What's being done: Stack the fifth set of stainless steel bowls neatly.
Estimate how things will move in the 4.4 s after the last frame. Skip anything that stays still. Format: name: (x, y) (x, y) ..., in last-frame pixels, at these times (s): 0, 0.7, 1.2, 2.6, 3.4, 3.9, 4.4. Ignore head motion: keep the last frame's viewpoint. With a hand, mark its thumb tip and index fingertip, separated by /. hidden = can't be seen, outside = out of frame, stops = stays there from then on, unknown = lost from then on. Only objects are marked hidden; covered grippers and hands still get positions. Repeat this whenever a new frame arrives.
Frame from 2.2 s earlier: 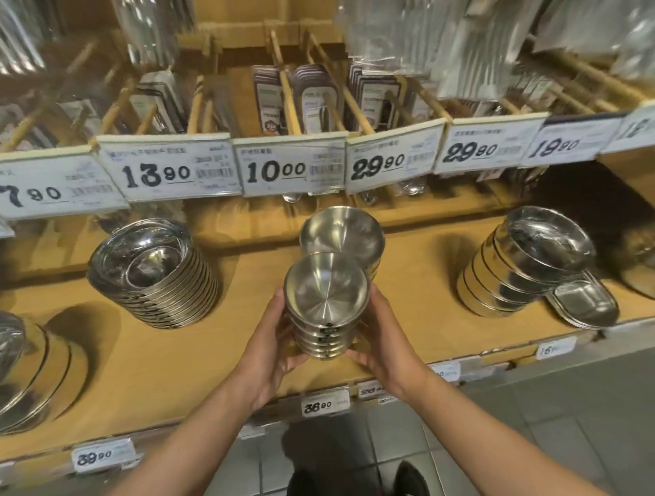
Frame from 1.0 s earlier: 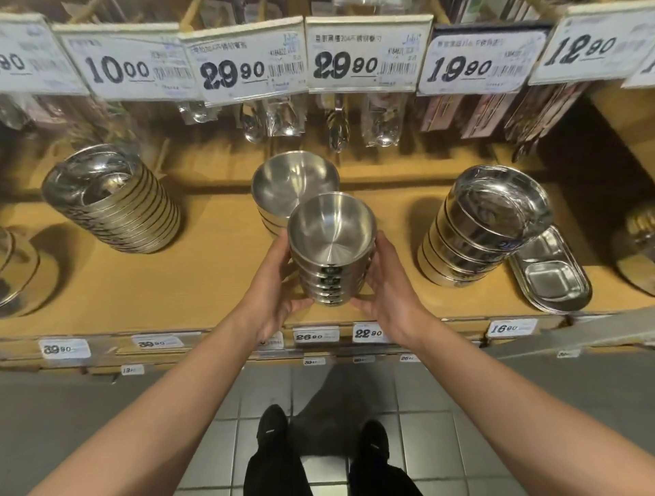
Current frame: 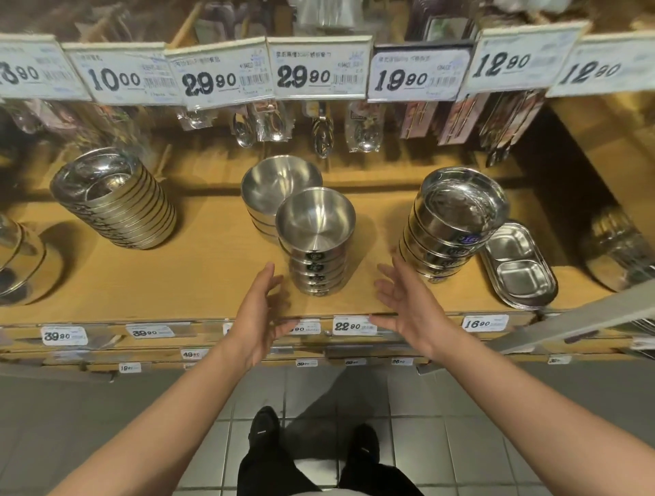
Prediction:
stack of five polished steel bowls: (452, 223) (452, 223) (452, 221) (246, 348) (175, 241) (167, 235) (169, 238)
left hand: (275, 265)/(291, 279) (408, 205)/(402, 219) (415, 198)/(418, 216) (189, 311)/(236, 306) (141, 226)/(182, 232) (138, 222)/(178, 226) (140, 226)/(184, 238)
right hand: (393, 256)/(376, 263) (511, 218)/(487, 226) (495, 206)/(460, 209) (304, 320)/(277, 310) (231, 232)/(206, 222) (226, 229)/(214, 223) (229, 231)/(213, 234)

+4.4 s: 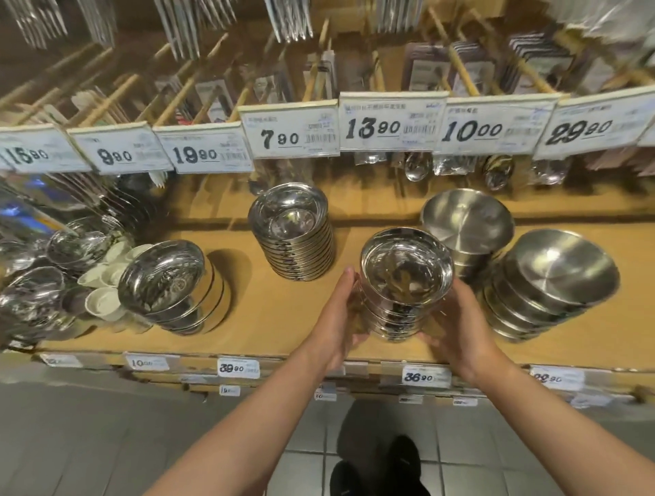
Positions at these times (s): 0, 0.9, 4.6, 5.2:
stack of three wide brushed steel bowls: (467, 228) (467, 228) (527, 220) (522, 224)
left hand: (353, 265)/(376, 276) (455, 360)/(467, 366) (463, 270)/(486, 265) (496, 347)/(475, 324)
right hand: (444, 273)/(415, 273) (629, 386)/(583, 381) (550, 219)/(534, 211) (545, 240)/(524, 228)

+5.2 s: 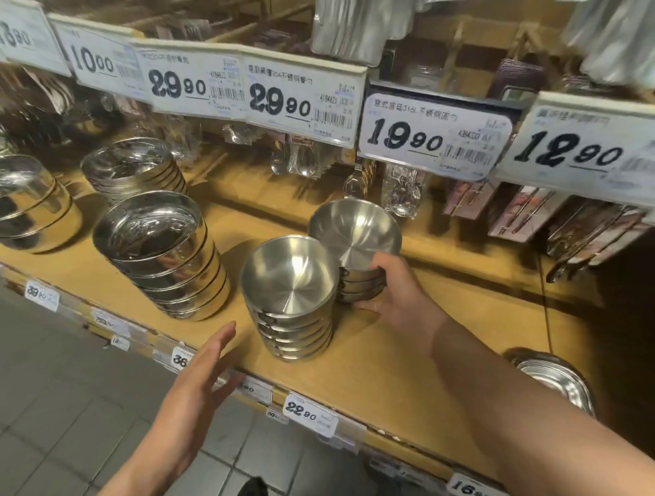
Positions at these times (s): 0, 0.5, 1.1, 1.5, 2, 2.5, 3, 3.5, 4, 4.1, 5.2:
stack of three wide brushed steel bowls: (355, 246) (406, 294) (447, 329) (447, 338) (442, 333) (441, 359) (282, 415) outside outside outside (64, 240)
left hand: (215, 343)/(236, 321) (324, 399)/(338, 376) (410, 306)/(398, 294) (387, 322)/(403, 314) (383, 294)/(416, 306) (373, 317)/(414, 323) (174, 336)/(244, 330) outside outside outside (37, 216)/(61, 214)
right hand: (366, 269)/(369, 255) (429, 320)/(423, 298) (476, 336)/(477, 316) (519, 348)/(487, 330) (503, 333)/(480, 318) (511, 360)/(478, 343) (370, 439)/(362, 364) outside outside outside (102, 246)/(97, 225)

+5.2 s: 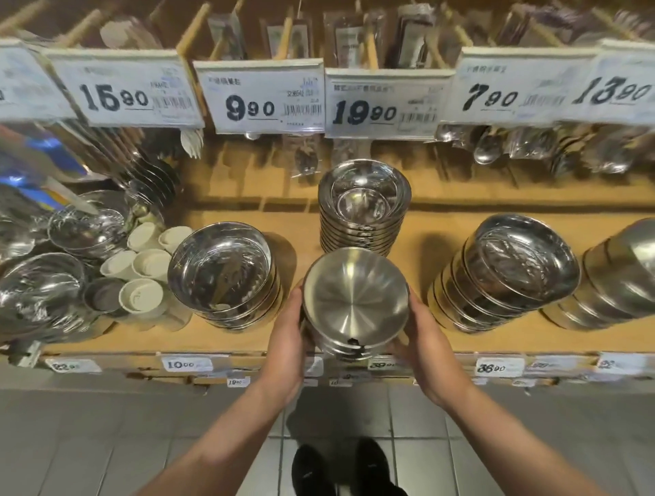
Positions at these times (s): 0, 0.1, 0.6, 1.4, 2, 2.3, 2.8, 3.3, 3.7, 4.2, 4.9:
stack of three wide brushed steel bowls: (355, 303) (355, 301) (357, 305) (354, 301) (351, 297) (349, 297) (349, 287) (350, 286) (350, 290) stops
stack of three polished steel bowls: (226, 275) (226, 275) (226, 275) (226, 275) (226, 275) (226, 275) (226, 275) (226, 275) (226, 275) (226, 275) (251, 226)
left hand: (301, 288)/(325, 277) (301, 287)/(324, 276) (305, 291)/(320, 276) (303, 293)/(321, 280) (294, 285)/(315, 276) (293, 280)/(314, 274) (295, 272)/(324, 275) (294, 272)/(327, 270) (286, 317)/(305, 307) (181, 309)/(206, 296) (219, 250)/(230, 242)
right hand: (403, 294)/(385, 275) (406, 293)/(388, 273) (410, 292)/(392, 282) (399, 292)/(379, 286) (398, 284)/(378, 283) (400, 280)/(379, 281) (396, 274)/(377, 275) (395, 275)/(378, 275) (393, 287)/(376, 286) (315, 349)/(304, 336) (268, 242)/(279, 226)

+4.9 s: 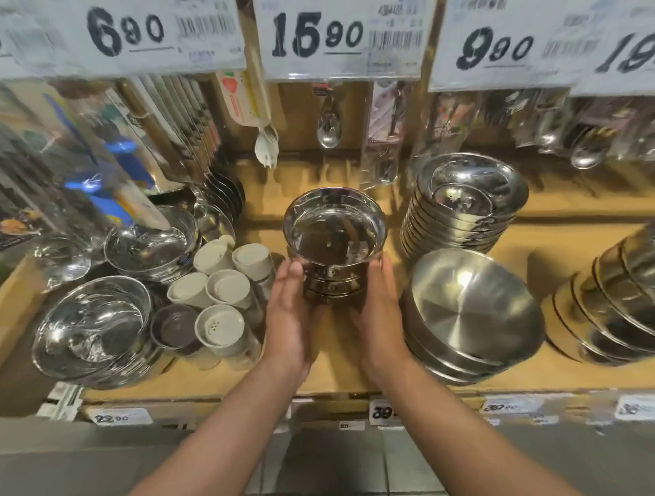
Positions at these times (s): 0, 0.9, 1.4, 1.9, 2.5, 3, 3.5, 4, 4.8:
stack of three wide brushed steel bowls: (474, 315) (474, 315) (465, 314) (346, 314) stops
stack of three polished steel bowls: (335, 241) (334, 215) stops
tall stack of shallow steel bowls: (463, 205) (463, 205) (463, 205) (463, 205) (463, 205) (462, 211) (463, 221) (497, 286) (536, 315)
left hand: (303, 270)/(306, 262) (369, 319)/(377, 306) (404, 309)/(429, 307) (289, 324)/(323, 316) (424, 405)/(446, 391) (413, 231)/(397, 228) (411, 225)/(417, 218) (427, 292)/(439, 276) (442, 277)/(493, 282)
right hand: (368, 258)/(368, 241) (505, 393)/(490, 386) (524, 319)/(499, 308) (402, 312)/(378, 301) (522, 315)/(496, 309) (494, 227)/(472, 222) (505, 226)/(472, 215) (544, 292)/(515, 268) (584, 297)/(552, 291)

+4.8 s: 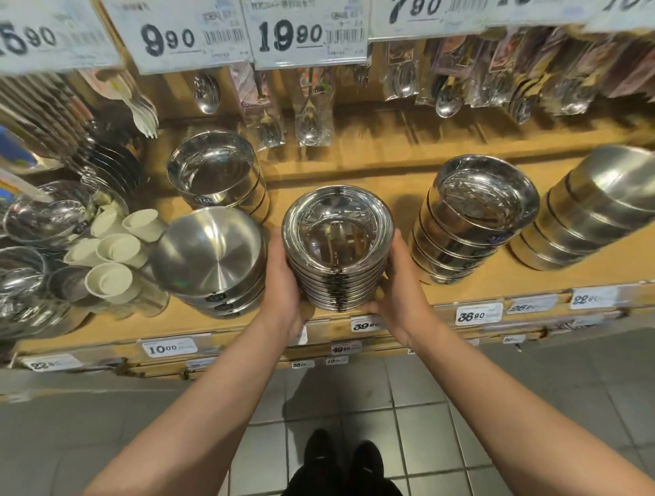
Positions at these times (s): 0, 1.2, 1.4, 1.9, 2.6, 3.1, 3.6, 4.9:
tall stack of shallow steel bowls: (338, 245) outside outside outside outside outside outside outside
left hand: (282, 224)/(330, 224) outside outside outside outside outside outside (614, 272)/(625, 271)

